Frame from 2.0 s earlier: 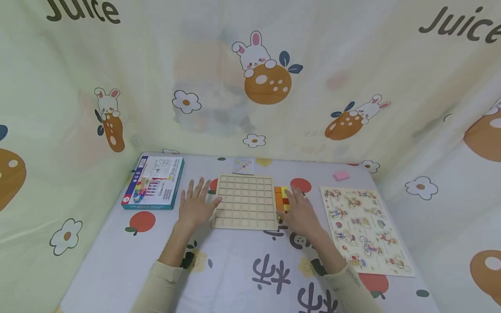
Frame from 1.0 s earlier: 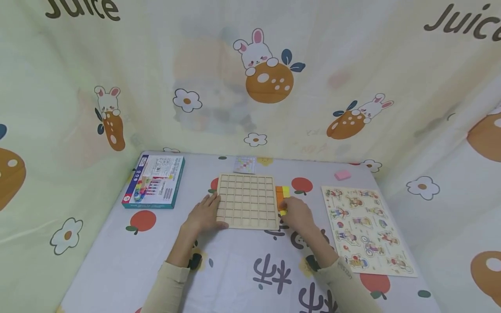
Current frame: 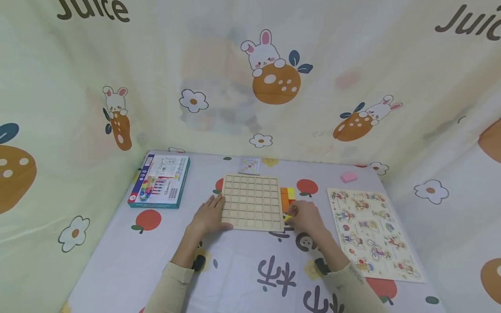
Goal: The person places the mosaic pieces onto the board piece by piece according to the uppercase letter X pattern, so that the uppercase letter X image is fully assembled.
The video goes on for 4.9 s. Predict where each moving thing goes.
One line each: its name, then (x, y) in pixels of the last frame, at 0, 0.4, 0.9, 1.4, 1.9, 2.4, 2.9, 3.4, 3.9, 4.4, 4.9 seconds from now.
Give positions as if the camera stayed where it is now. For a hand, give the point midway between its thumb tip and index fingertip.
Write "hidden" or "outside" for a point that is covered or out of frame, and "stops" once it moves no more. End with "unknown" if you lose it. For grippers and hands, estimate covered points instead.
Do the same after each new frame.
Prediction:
yellow square mosaic tile: (287, 217) (286, 211) (271, 195) (256, 188) (244, 185) (238, 183) stops
right hand: (295, 216) (293, 203) (281, 188) (267, 181) (255, 179) (248, 178) (246, 179) (261, 177) (280, 183) (297, 197) (302, 206)

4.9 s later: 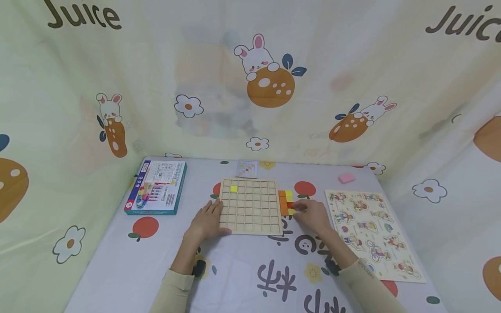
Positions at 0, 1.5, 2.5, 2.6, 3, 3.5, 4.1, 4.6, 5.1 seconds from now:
yellow square mosaic tile: (291, 211) (279, 200) (249, 196) (247, 196) (242, 196) stops
right hand: (300, 208) (289, 193) (259, 189) (257, 188) (251, 189) (251, 190) (274, 189) (293, 197) (299, 202)

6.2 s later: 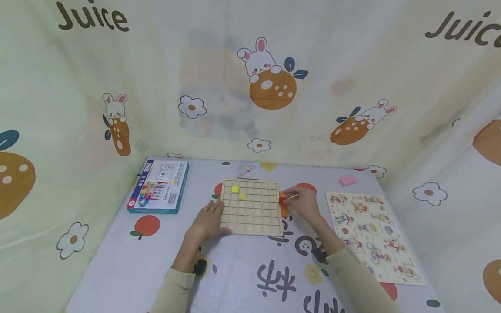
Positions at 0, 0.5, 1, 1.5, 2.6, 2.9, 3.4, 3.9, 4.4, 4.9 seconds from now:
red square mosaic tile: (282, 201) (262, 200) (252, 202) stops
right hand: (291, 196) (272, 194) (262, 196) (259, 198) (299, 199) (298, 201) (299, 199) (298, 199) (301, 198) (293, 196)

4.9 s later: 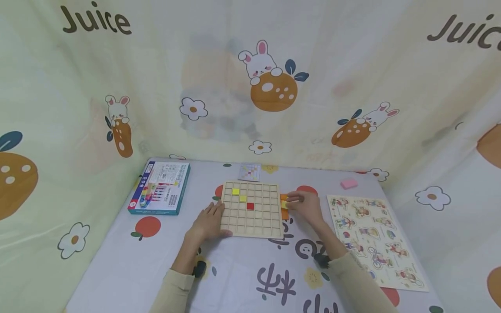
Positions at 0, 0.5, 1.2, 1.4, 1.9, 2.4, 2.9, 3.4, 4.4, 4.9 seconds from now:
yellow square mosaic tile: (284, 204) (270, 207) (259, 212) stops
yellow square mosaic tile: (290, 196) (290, 196) (290, 196) (290, 196) (290, 196) (290, 196) (290, 196) (290, 198) (273, 211) (267, 220)
right hand: (294, 198) (278, 201) (269, 206) (267, 207) (275, 201) (296, 194) (299, 194) (301, 193) (281, 205) (276, 214)

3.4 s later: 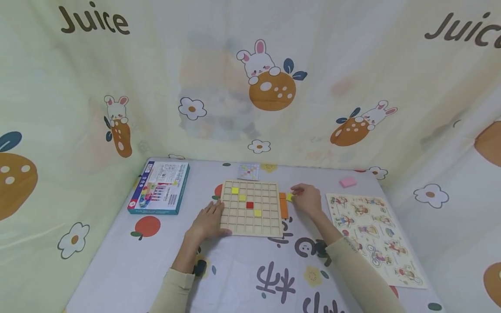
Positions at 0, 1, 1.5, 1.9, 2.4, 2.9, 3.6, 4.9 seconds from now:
yellow square mosaic tile: (290, 197) (272, 210) (267, 219) stops
orange square mosaic tile: (283, 196) (283, 196) (283, 196) (283, 196) (283, 196) (282, 195) (274, 193) (265, 193)
right hand: (300, 192) (281, 203) (275, 213) (275, 214) (291, 194) (291, 193) (283, 191) (276, 189)

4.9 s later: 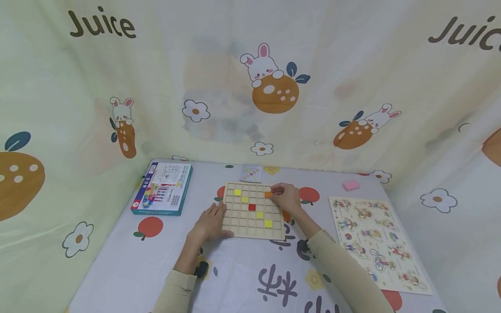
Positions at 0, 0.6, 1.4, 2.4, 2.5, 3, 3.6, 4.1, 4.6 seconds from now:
orange square mosaic tile: hidden hidden (286, 205) (273, 200) (271, 200) (262, 199) stops
right hand: (278, 191) (285, 194) (295, 200) (284, 195) (281, 195) (272, 193) (269, 195) (277, 196) (291, 203)

